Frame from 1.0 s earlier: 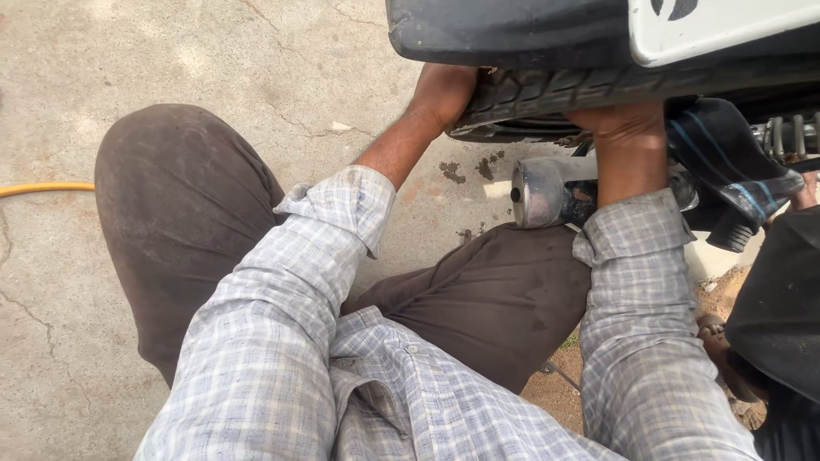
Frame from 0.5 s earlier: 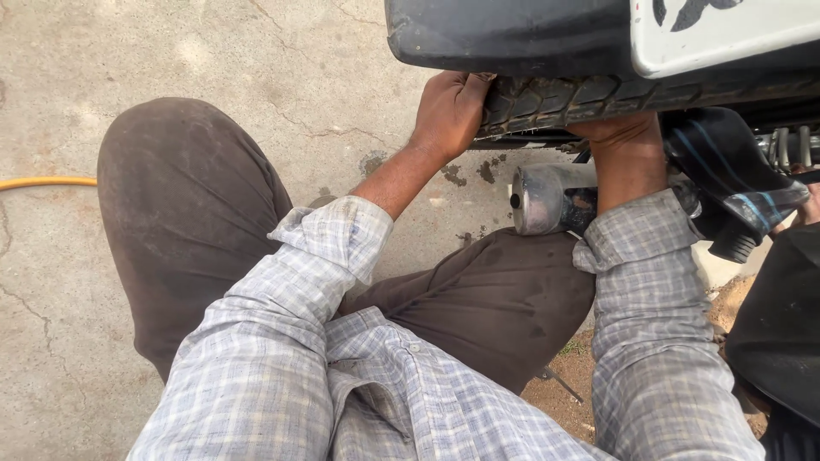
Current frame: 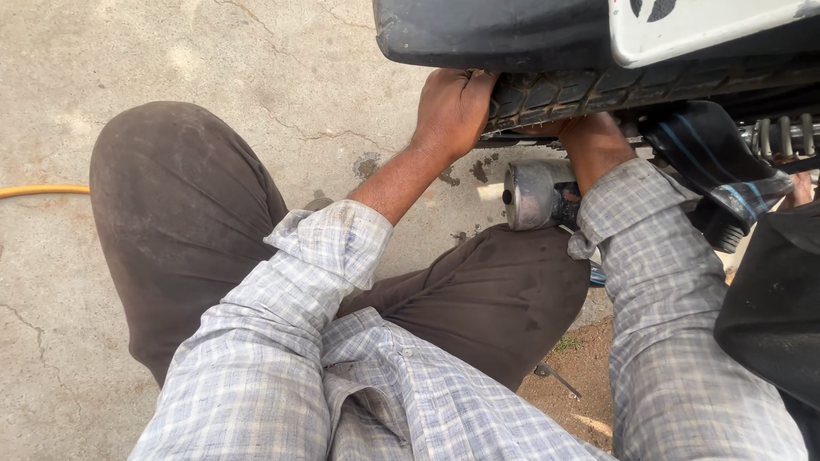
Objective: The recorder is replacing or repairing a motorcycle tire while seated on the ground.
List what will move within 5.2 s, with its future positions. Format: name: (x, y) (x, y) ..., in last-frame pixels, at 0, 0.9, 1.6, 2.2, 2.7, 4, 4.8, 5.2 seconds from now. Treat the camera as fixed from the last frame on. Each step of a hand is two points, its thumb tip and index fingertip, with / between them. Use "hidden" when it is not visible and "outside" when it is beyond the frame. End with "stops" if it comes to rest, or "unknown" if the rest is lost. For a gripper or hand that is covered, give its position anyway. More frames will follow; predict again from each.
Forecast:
black motorcycle tire: (583, 92) (595, 108) (585, 107) (606, 99) (598, 114) (582, 91) (576, 89) (576, 86)
left hand: (491, 73)/(494, 93) (498, 73)/(498, 96) (489, 66)/(493, 71) (510, 76)/(505, 94) (503, 82)/(504, 77) (480, 61)/(488, 71) (487, 60)/(490, 82) (471, 66)/(487, 67)
right hand: (514, 84)/(515, 53) (533, 138)/(514, 99) (622, 47)/(572, 54) (598, 69)/(558, 75) (581, 91)/(539, 58) (701, 27)/(631, 18) (688, 38)/(605, 31) (609, 30)/(540, 37)

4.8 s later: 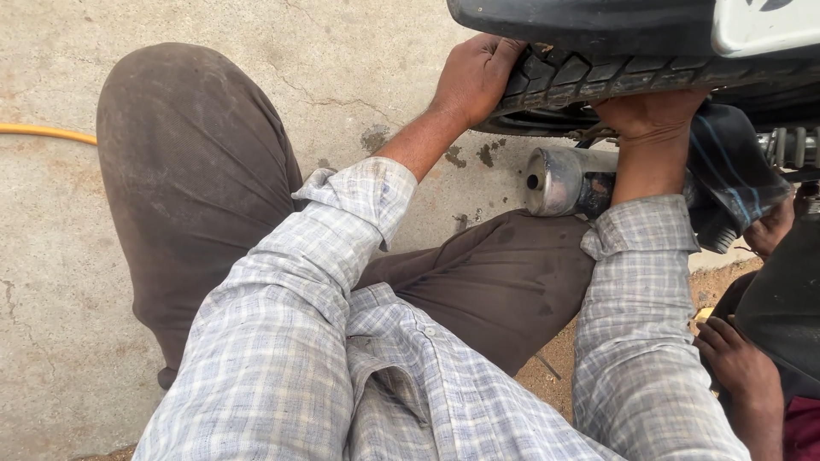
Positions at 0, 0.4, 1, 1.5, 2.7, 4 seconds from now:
black motorcycle tire: (609, 77) (610, 73) (610, 72) (607, 71) (612, 83) (551, 95)
left hand: (525, 34)/(518, 60) (508, 37)/(518, 43) (503, 34)/(515, 41) (507, 34)/(514, 40) (518, 39)/(523, 52) (504, 41)/(496, 77)
right hand: (729, 38)/(650, 19) (657, 17)/(585, 17) (754, 38)/(687, 11) (694, 33)/(629, 1) (631, 43)/(585, 45) (559, 105)/(579, 98)

